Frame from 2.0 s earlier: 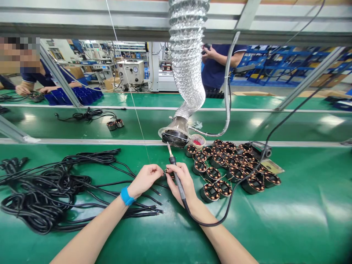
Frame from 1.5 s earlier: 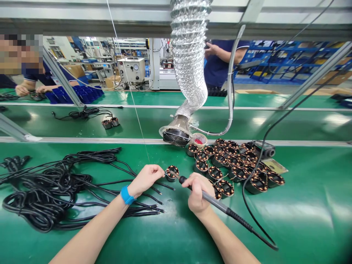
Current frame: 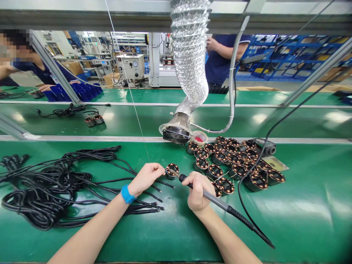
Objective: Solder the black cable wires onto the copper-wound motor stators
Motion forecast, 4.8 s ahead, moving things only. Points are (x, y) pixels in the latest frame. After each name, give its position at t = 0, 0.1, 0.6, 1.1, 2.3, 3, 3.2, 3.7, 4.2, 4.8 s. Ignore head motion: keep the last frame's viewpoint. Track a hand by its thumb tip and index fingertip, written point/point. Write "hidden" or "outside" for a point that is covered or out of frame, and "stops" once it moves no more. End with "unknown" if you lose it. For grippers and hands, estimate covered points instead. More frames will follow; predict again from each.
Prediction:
grey soldering iron: (206, 193) (206, 193) (207, 195) (198, 190) (178, 179) (200, 197) (188, 191) (178, 174) (175, 175) (178, 175)
copper-wound motor stator: (172, 172) (172, 172) (172, 172) (172, 172) (165, 168) (153, 144) stops
copper-wound motor stator: (217, 190) (217, 190) (217, 190) (217, 190) (217, 190) (191, 178) (186, 176) (171, 170) (169, 174) (169, 174)
thin silver solder wire: (133, 99) (133, 99) (131, 96) (131, 97) (129, 95) (114, 107) (117, 103) (127, 90) (134, 94) (134, 96)
left hand: (167, 169)/(165, 176) (167, 169)/(165, 176) (167, 170)/(163, 174) (168, 167)/(164, 173) (166, 158)/(162, 163) (150, 141)/(153, 144) (165, 164)/(162, 170) (164, 163)/(162, 170) (168, 163)/(166, 169) (167, 167)/(171, 169)
right hand: (196, 178)/(183, 186) (196, 178)/(183, 186) (198, 178)/(184, 184) (190, 175)/(179, 178) (176, 178)/(170, 166) (198, 197)/(191, 183) (188, 190)/(178, 180) (168, 175)/(168, 165) (170, 180)/(165, 168) (169, 179)/(169, 166)

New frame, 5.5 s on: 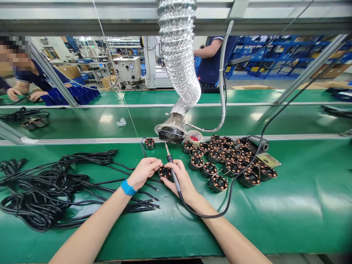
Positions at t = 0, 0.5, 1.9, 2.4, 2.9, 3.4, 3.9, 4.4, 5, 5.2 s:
grey soldering iron: (174, 174) (174, 174) (174, 173) (173, 173) (173, 174) (178, 172) (182, 169) (178, 171) stops
copper-wound motor stator: (165, 172) (166, 174) (167, 172) (167, 173) (168, 174) (169, 170) (174, 167) (169, 169) (166, 169) (166, 169)
thin silver solder wire: (125, 99) (124, 100) (126, 101) (126, 101) (126, 102) (127, 102) (135, 102) (140, 101) (132, 101) (132, 101)
left hand: (164, 160)/(162, 168) (163, 167)/(163, 169) (162, 170)/(165, 174) (162, 170)/(163, 176) (164, 169)/(165, 174) (157, 160)/(157, 168) (170, 186)/(167, 186) (166, 176)/(164, 179) (164, 174)/(160, 180) (163, 173)/(160, 178)
right hand: (165, 178)/(164, 166) (165, 179)/(164, 167) (165, 178)/(164, 167) (166, 179)/(164, 168) (166, 179)/(164, 168) (169, 175)/(168, 165) (173, 172)/(172, 162) (168, 175)/(169, 163) (168, 173)/(167, 169) (167, 173)/(168, 167)

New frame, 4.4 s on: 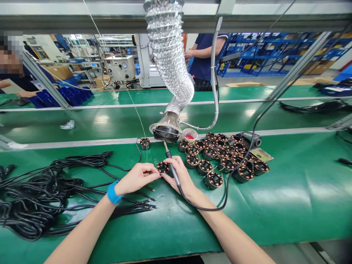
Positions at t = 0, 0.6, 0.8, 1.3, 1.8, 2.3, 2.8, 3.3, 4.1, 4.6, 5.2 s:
grey soldering iron: (173, 169) (172, 173) (172, 172) (173, 173) (172, 174) (172, 173) (172, 172) (185, 178) stops
thin silver solder wire: (132, 100) (123, 100) (124, 101) (125, 102) (125, 103) (120, 103) (118, 104) stops
left hand: (161, 175)/(159, 179) (159, 173)/(155, 180) (158, 172)/(155, 178) (160, 182)/(157, 188) (161, 180)/(157, 185) (161, 174)/(157, 180) (156, 167)/(155, 171) (153, 165)/(152, 168) stops
right hand: (164, 174)/(164, 162) (163, 172)/(162, 168) (162, 173)/(162, 167) (164, 174)/(162, 169) (164, 174)/(161, 169) (164, 173)/(161, 168) (165, 169)/(161, 163) (173, 170)/(166, 172) (169, 171)/(163, 173) (174, 170)/(168, 171) (173, 170)/(167, 170)

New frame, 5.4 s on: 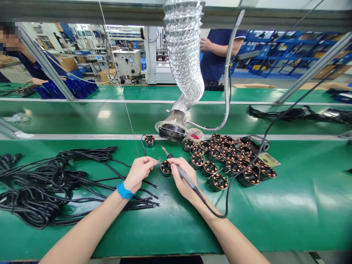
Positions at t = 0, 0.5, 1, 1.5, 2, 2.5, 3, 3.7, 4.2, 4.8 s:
grey soldering iron: (183, 173) (169, 165) (169, 167) (193, 173) (192, 177) (194, 176) (193, 176) (170, 169) (170, 171) (186, 174)
thin silver solder wire: (125, 99) (126, 89) (126, 92) (126, 95) (127, 97) (126, 97) (127, 97) (129, 97) stops
right hand: (173, 166)/(168, 162) (164, 162)/(156, 153) (165, 164)/(157, 157) (181, 166)/(174, 165) (179, 170)/(172, 174) (182, 169)/(175, 171) (182, 169)/(174, 170) (165, 165)/(158, 157) (165, 167)/(159, 160) (177, 166)/(172, 163)

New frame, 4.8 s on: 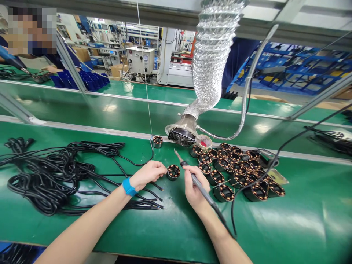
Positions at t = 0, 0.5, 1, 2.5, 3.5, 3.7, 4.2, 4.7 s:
grey soldering iron: (196, 182) (205, 193) (204, 192) (178, 173) (181, 174) (181, 174) (180, 176) (179, 176)
right hand: (187, 172)/(183, 169) (194, 182)/(183, 186) (193, 181)/(182, 184) (172, 174)/(170, 160) (174, 176)/(173, 162) (174, 174)/(172, 162) (175, 173)/(171, 163) (174, 175)/(170, 165)

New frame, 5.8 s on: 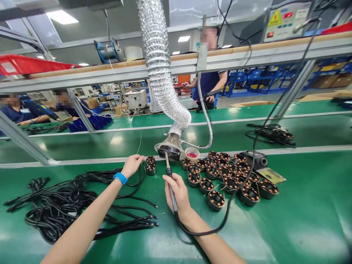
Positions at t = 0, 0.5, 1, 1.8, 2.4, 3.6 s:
grey soldering iron: (172, 189) (176, 190) (180, 189) (176, 189) (182, 188) (201, 173)
copper-wound motor stator: (150, 161) (150, 161) (142, 137) (139, 138) stops
copper-wound motor stator: (151, 168) (149, 167) (142, 140) stops
bundled black power cable: (102, 177) (102, 177) (102, 177) (102, 177) (106, 164) (106, 141)
left hand: (147, 157)/(145, 163) (152, 175)/(150, 170) (147, 143)/(144, 139) (122, 156)/(117, 152) (94, 165)/(97, 163) (124, 226)/(120, 238)
right hand: (170, 184)/(164, 176) (169, 184)/(166, 178) (168, 187)/(166, 190) (164, 188)/(162, 191) (170, 185)/(168, 186) (193, 164)/(190, 158)

